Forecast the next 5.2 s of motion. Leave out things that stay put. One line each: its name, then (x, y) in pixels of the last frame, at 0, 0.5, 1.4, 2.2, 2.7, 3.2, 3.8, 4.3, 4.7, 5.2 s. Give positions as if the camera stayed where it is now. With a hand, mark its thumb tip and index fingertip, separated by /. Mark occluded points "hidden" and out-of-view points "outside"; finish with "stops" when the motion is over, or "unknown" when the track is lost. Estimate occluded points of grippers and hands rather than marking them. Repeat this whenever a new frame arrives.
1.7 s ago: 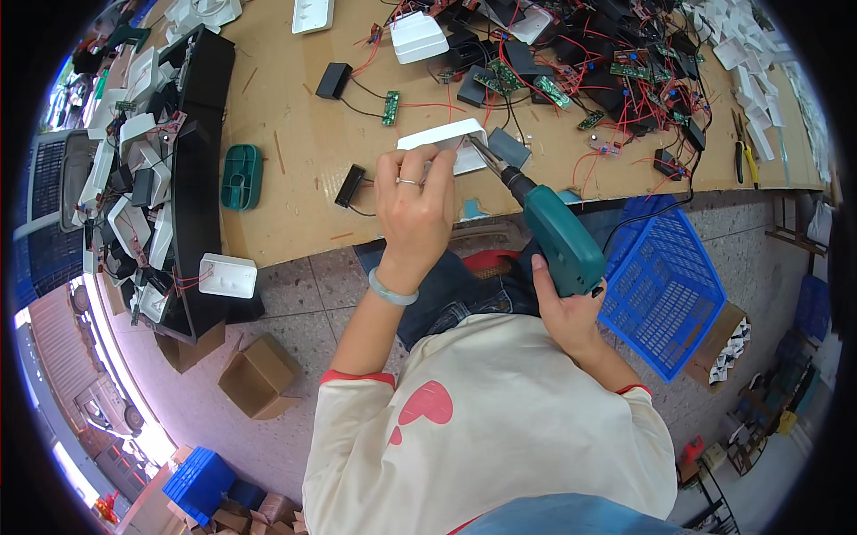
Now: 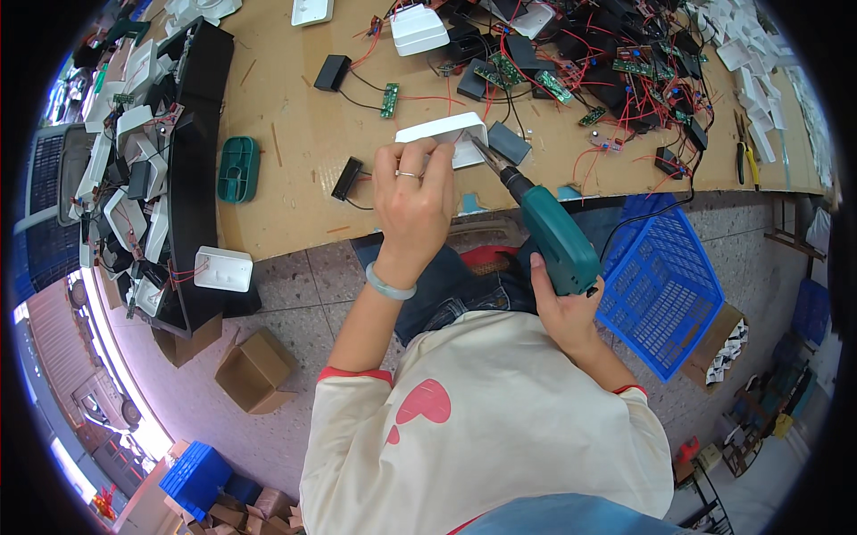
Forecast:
teal soldering gun: (554, 233) (581, 252) (608, 262) (619, 258) (620, 261) (618, 261) (588, 249) (550, 214) (546, 202) (542, 201)
white plastic housing: hidden (444, 141) (437, 147) (434, 145) (441, 124) (443, 125) (436, 127) (436, 117) stops
right hand: (532, 260)/(545, 241) (548, 278)/(558, 263) (568, 281)/(580, 264) (581, 277)/(595, 260) (576, 283)/(591, 262) (576, 282)/(594, 259) (557, 276)/(569, 253) (525, 247)/(541, 225) (525, 235)/(539, 215) (524, 233)/(539, 213)

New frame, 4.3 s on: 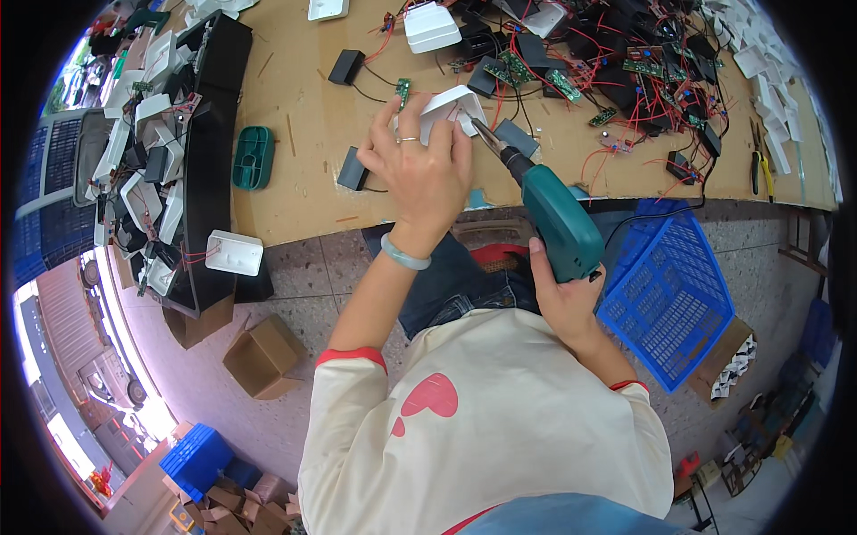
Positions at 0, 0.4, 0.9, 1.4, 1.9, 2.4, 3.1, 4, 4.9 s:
teal soldering gun: (557, 214) (553, 202) (550, 201) (551, 202) (568, 205) (618, 226) (627, 228) (591, 232) (561, 221)
white plastic housing: (446, 114) (444, 114) (445, 113) (444, 113) (444, 114) (445, 115) (445, 116) (449, 136) (450, 132)
right hand: (531, 246)/(548, 225) (531, 234)/(546, 215) (531, 232)/(546, 213) (532, 234)/(546, 217) (543, 236)/(552, 217) (578, 253)/(588, 234) (584, 254)/(596, 235) (557, 262)/(568, 240) (538, 251)/(552, 230)

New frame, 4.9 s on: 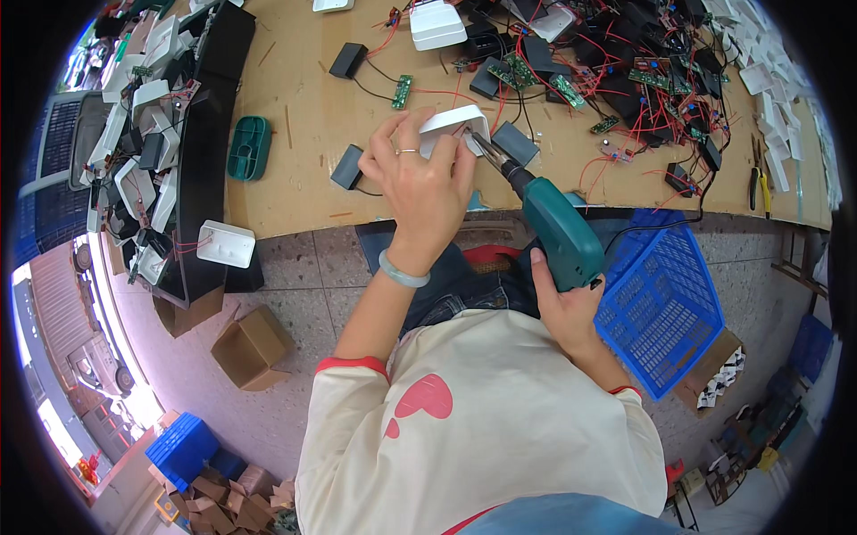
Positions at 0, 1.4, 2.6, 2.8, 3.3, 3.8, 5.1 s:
teal soldering gun: (557, 226) (592, 245) (613, 252) (617, 251) (616, 240) (629, 223) (655, 209)
white plastic housing: (450, 131) (453, 132) (448, 133) (445, 130) (388, 115) (79, 237) hidden
white plastic housing: (333, 3) (333, 3) (333, 3) (333, 3) (333, 3) (333, 3) (475, 136)
left hand: (463, 148)/(455, 147) (461, 147)/(454, 145) (454, 146)/(447, 141) (448, 137)/(439, 132) (392, 124)/(390, 122) (82, 242)/(88, 233) (437, 151)/(449, 116)
right hand: (533, 255)/(548, 235) (555, 271)/(566, 252) (573, 272)/(584, 257) (574, 272)/(585, 258) (579, 263)/(588, 244) (591, 247)/(595, 228) (613, 228)/(618, 217)

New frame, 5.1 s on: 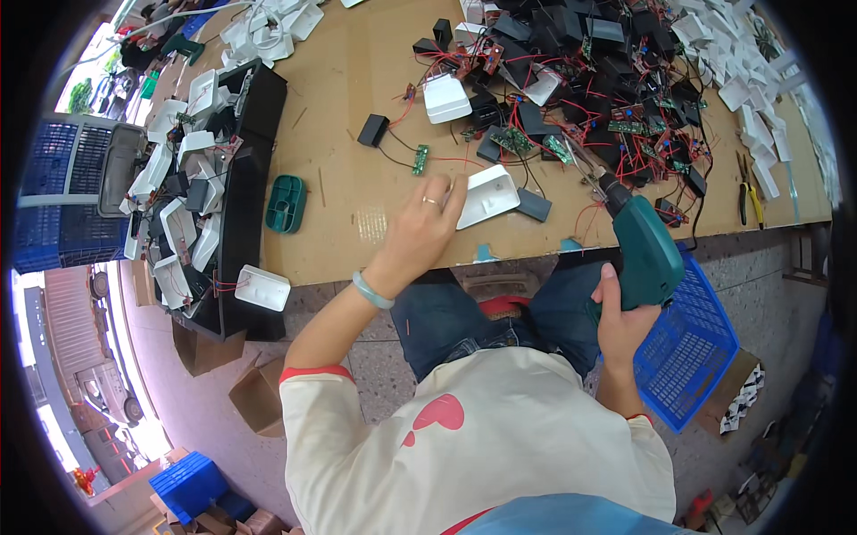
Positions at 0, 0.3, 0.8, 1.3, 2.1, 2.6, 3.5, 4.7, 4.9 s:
teal soldering gun: (644, 243) (648, 254) (649, 268) (600, 283) (594, 272) (609, 272) (590, 260) (580, 262) (580, 262)
black module with wired circuit board: (374, 130) (374, 130) (358, 131) (397, 197) stops
left hand: (453, 210)/(462, 180) (440, 158)/(440, 148) (401, 183)/(392, 180) (478, 213)/(472, 209) (476, 206)/(469, 201) (489, 201)/(486, 197) (493, 193)/(491, 192) (495, 194)/(493, 193) unknown
right hand: (607, 266)/(612, 256) (610, 276)/(616, 265) (609, 290)/(620, 274) (571, 308)/(580, 292) (567, 297)/(577, 278) (579, 297)/(589, 277) (569, 284)/(576, 267) (559, 290)/(569, 272) (561, 290)/(570, 273)

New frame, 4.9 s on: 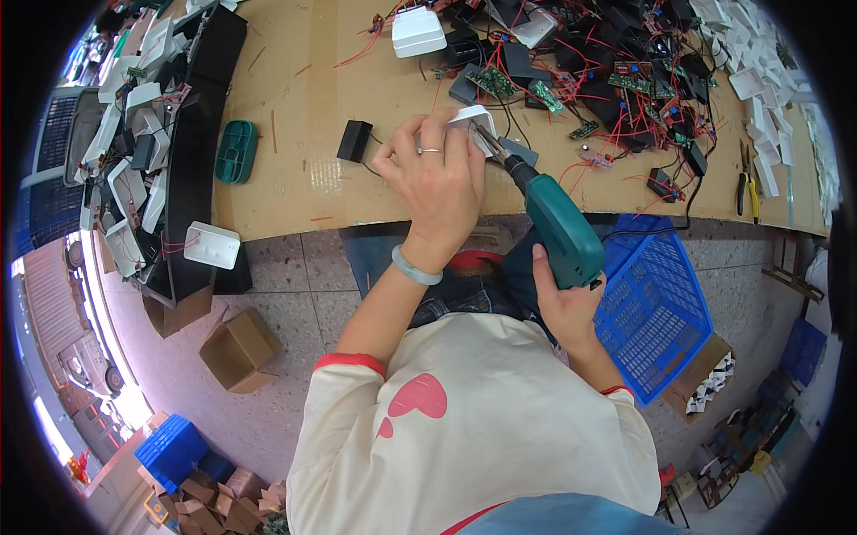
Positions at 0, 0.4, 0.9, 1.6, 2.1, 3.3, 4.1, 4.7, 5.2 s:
teal soldering gun: (560, 225) (561, 228) (583, 245) (565, 225) (559, 226) (564, 227) (562, 227) (585, 244) (589, 246)
right hand: (535, 253)/(547, 235) (536, 257)/(546, 240) (546, 271)/(558, 256) (537, 255)/(548, 239) (535, 256)/(548, 237) (536, 253)/(549, 237) (533, 256)/(550, 239) (547, 267)/(558, 251) (550, 270)/(559, 257)

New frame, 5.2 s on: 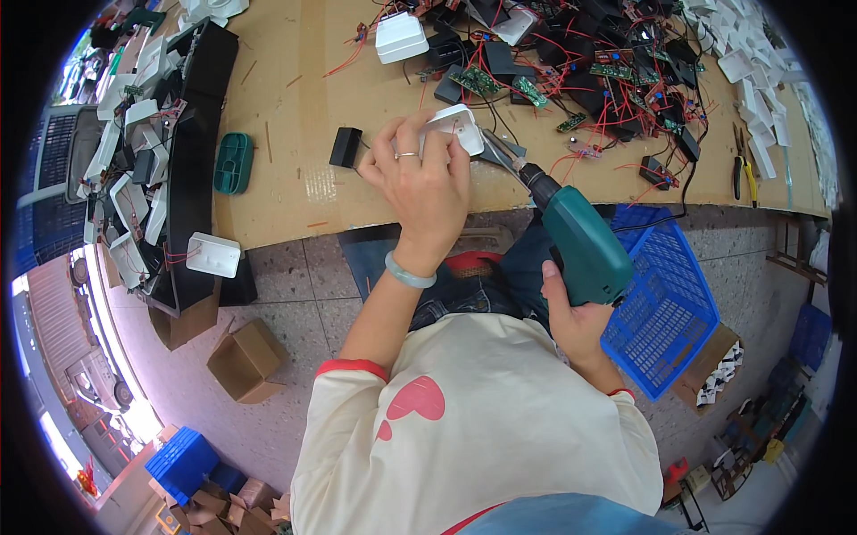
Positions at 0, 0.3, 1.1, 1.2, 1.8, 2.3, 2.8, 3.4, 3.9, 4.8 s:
teal soldering gun: (583, 238) (565, 229) (550, 220) (551, 223) (551, 220) (600, 223) (586, 245) (570, 256) (535, 245) (527, 222)
white plastic housing: (445, 134) (445, 134) (442, 135) (443, 136) (434, 129) (455, 137) (421, 141) (413, 140) (422, 135) (421, 133)
black module with wired circuit board: (345, 147) (345, 147) (345, 147) (345, 147) (345, 147) (345, 147) (345, 147) (333, 134) stops
left hand: (452, 145)/(446, 141) (452, 144)/(446, 143) (452, 146)/(446, 141) (453, 148)/(447, 143) (439, 146)/(430, 138) (463, 150)/(452, 141) (419, 147)/(415, 141) (419, 168)/(414, 166) (430, 154)/(424, 148) (434, 146)/(427, 149)
right hand: (545, 264)/(553, 251) (534, 256)/(543, 239) (524, 250)/(539, 231) (525, 252)/(540, 233) (524, 250)/(535, 236) (564, 246)/(569, 232) (545, 270)/(558, 250) (532, 281)/(542, 262) (506, 270)/(518, 255) (502, 249)/(518, 231)

